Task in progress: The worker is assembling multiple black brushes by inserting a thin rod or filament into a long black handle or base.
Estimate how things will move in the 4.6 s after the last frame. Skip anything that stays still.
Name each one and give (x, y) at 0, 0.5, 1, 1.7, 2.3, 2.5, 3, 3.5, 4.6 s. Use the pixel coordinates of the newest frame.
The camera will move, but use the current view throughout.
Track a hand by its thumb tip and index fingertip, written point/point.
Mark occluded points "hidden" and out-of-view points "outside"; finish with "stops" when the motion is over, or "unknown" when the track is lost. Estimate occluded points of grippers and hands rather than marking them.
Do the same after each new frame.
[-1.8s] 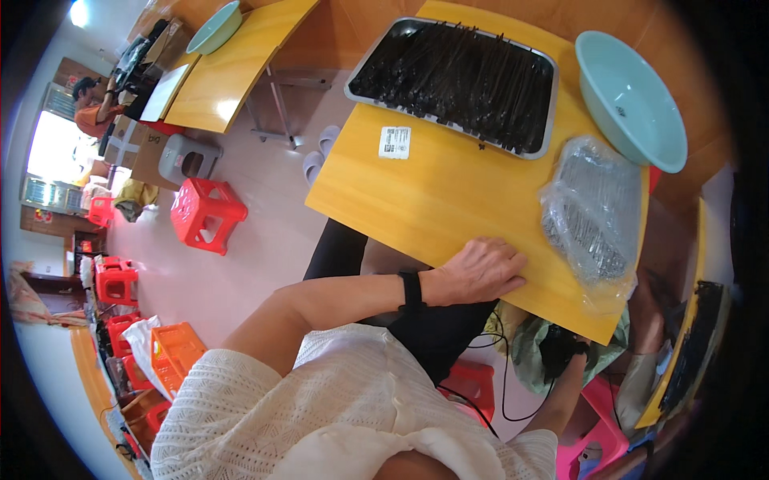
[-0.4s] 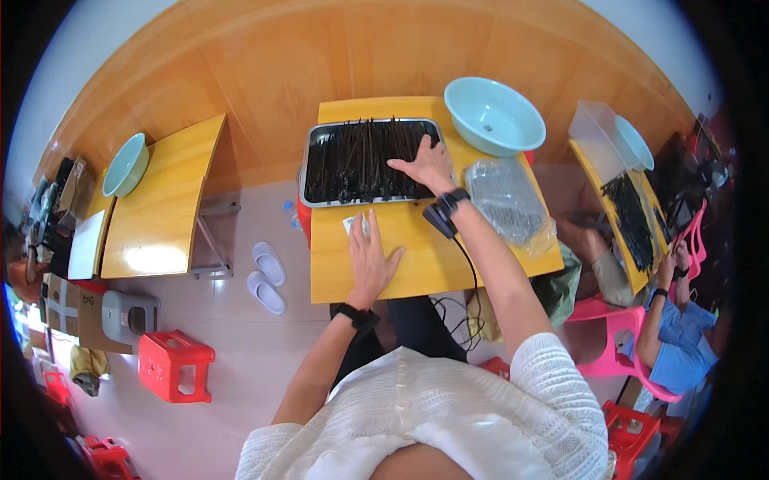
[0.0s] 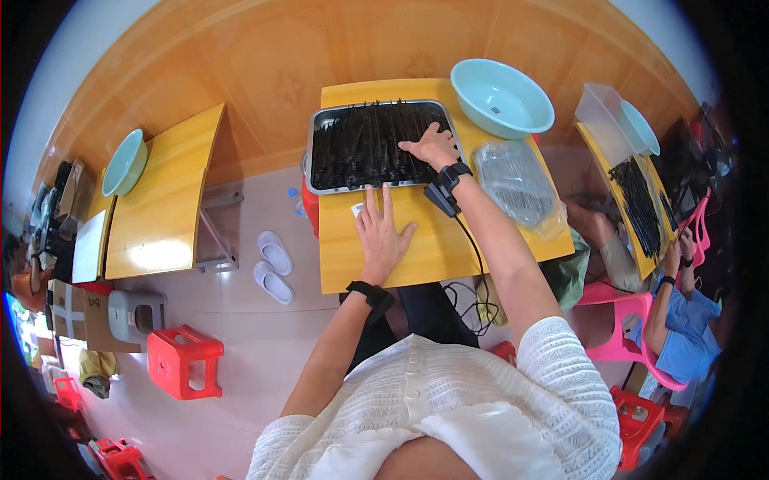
bundle of black rods: hidden hidden (426, 139) (427, 132) (448, 132) (461, 133) (486, 142) (495, 172) (359, 201)
left hand: (412, 224)/(382, 185) (412, 225)/(385, 187) (412, 224)/(384, 185) (411, 223)/(385, 186) (411, 223)/(384, 185) (410, 223)/(382, 185) (404, 219)/(375, 195) (479, 182)/(495, 194) (399, 212)/(387, 195)
right hand: (401, 146)/(435, 129) (412, 145)/(443, 131) (415, 144)/(442, 134) (424, 143)/(444, 133) (443, 147)/(457, 136) (452, 148)/(466, 139) (484, 156)/(487, 150) (492, 193)/(495, 183) (385, 242)/(393, 209)

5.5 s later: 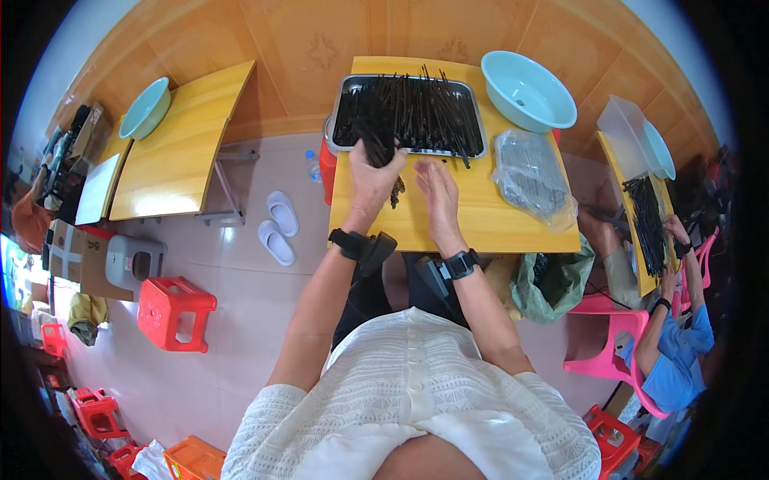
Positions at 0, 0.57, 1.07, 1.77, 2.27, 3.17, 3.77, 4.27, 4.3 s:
bundle of black rods: (380, 154) (397, 144) (404, 151) (393, 182) (395, 190) (394, 198) stops
left hand: (403, 150)/(393, 145) (414, 162)/(401, 141) (420, 176)/(404, 143) (406, 220)/(393, 199) (404, 225)/(376, 186) (402, 224)/(387, 194) (384, 195)/(366, 166) (384, 212)/(378, 184) (384, 212)/(377, 185)
right hand: (429, 168)/(424, 159) (370, 161)/(398, 119) (380, 154)/(391, 146) (375, 171)/(381, 172) (376, 183)/(399, 171) (394, 200)/(406, 187) (430, 190)/(433, 179) (430, 192)/(439, 164) (441, 175)/(449, 152)

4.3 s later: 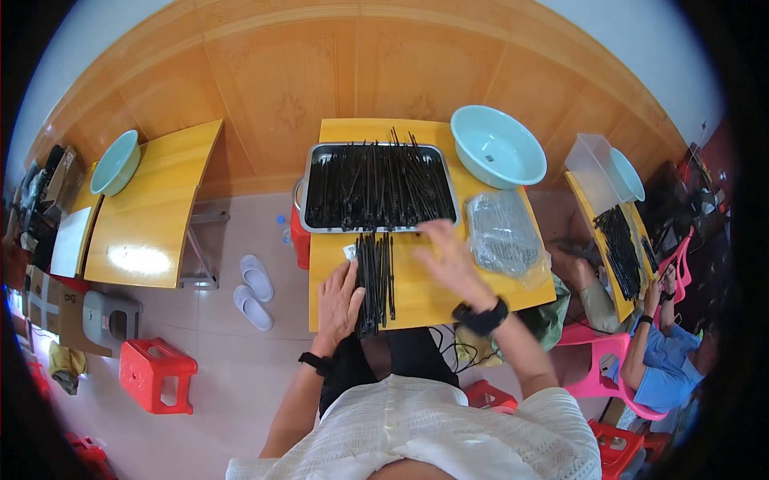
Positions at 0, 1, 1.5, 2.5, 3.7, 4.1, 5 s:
bundle of black rods: hidden (415, 171) (424, 173) (452, 140) (480, 130) (495, 125) (525, 197)
thin black rod: hidden hidden hidden (430, 238) (436, 268) (408, 258) (427, 302)
left hand: (362, 290)/(353, 262) (366, 292)/(351, 265) (365, 290)/(350, 265) (363, 288)/(351, 266) (459, 326)/(455, 289) (433, 304)/(419, 272) (409, 209)/(461, 220)
right hand: (416, 252)/(423, 227) (399, 163)/(423, 154) (415, 160)/(425, 159) (448, 127)/(452, 129) (482, 109)/(484, 109) (503, 101)/(505, 100) (533, 173)/(532, 168)

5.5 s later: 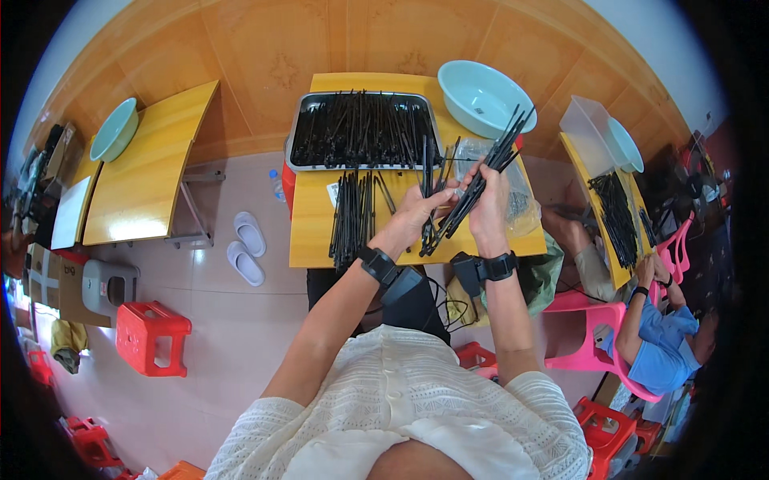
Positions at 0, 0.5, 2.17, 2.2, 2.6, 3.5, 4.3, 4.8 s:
bundle of black rods: (477, 186) (457, 165) (430, 183) (426, 181) (406, 210) (380, 215) stops
left hand: (450, 188)/(451, 181) (459, 210)/(456, 189) (459, 188)/(448, 181) (453, 182)/(444, 178) (357, 189)/(325, 164) (356, 219)/(339, 196) stops
right hand: (483, 165)/(479, 159) (457, 159)/(454, 142) (412, 215)/(428, 181) (412, 215)/(428, 181) (409, 243)/(420, 222) (398, 223)/(409, 207) (428, 183)/(434, 178) (439, 152)/(450, 159)

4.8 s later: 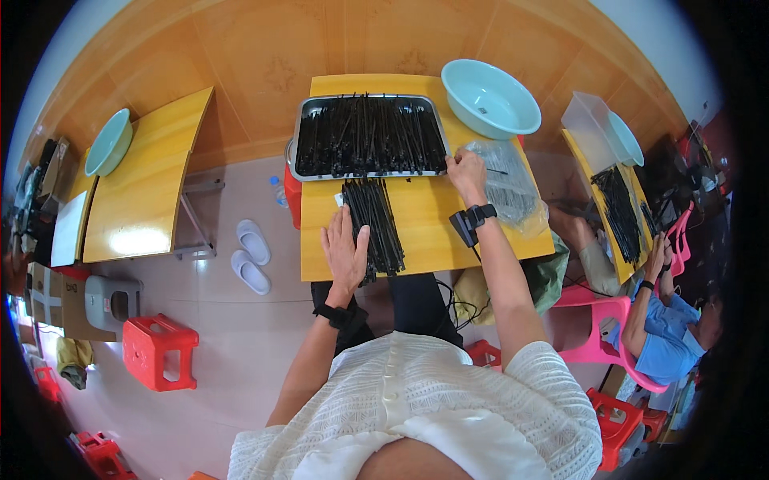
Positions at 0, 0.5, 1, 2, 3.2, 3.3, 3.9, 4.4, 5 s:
thin black rod: (481, 168) (475, 149) (458, 163) hidden hidden hidden hidden hidden hidden
thin black rod: hidden hidden (442, 159) (442, 159) (416, 219) (421, 229) (405, 225) hidden hidden
right hand: (445, 156)/(456, 163) (452, 161)/(457, 162) (472, 182)/(478, 174) (446, 203)/(449, 193) (435, 253)/(437, 240) (436, 259)/(438, 247) (382, 151)/(390, 143) (336, 131)/(370, 105) (361, 131)/(390, 119)

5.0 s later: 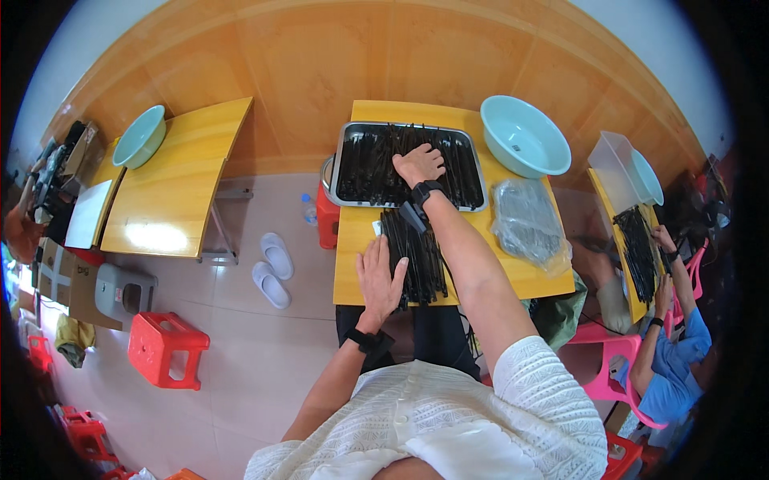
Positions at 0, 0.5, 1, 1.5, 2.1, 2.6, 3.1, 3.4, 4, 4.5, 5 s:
bundle of black rods: hidden hidden (422, 161) (420, 158) (420, 155) (421, 153) (456, 135) (477, 148) (490, 200) (468, 195) (481, 194)
right hand: (400, 159)/(428, 149) (411, 160)/(432, 155) (413, 162)/(433, 157) (407, 161)/(432, 151) (408, 158)/(426, 156) (418, 152)/(429, 151) (452, 132)/(448, 139) (473, 137)/(469, 144) (489, 191)/(478, 197) (470, 225)/(480, 200) (456, 251)/(482, 207)

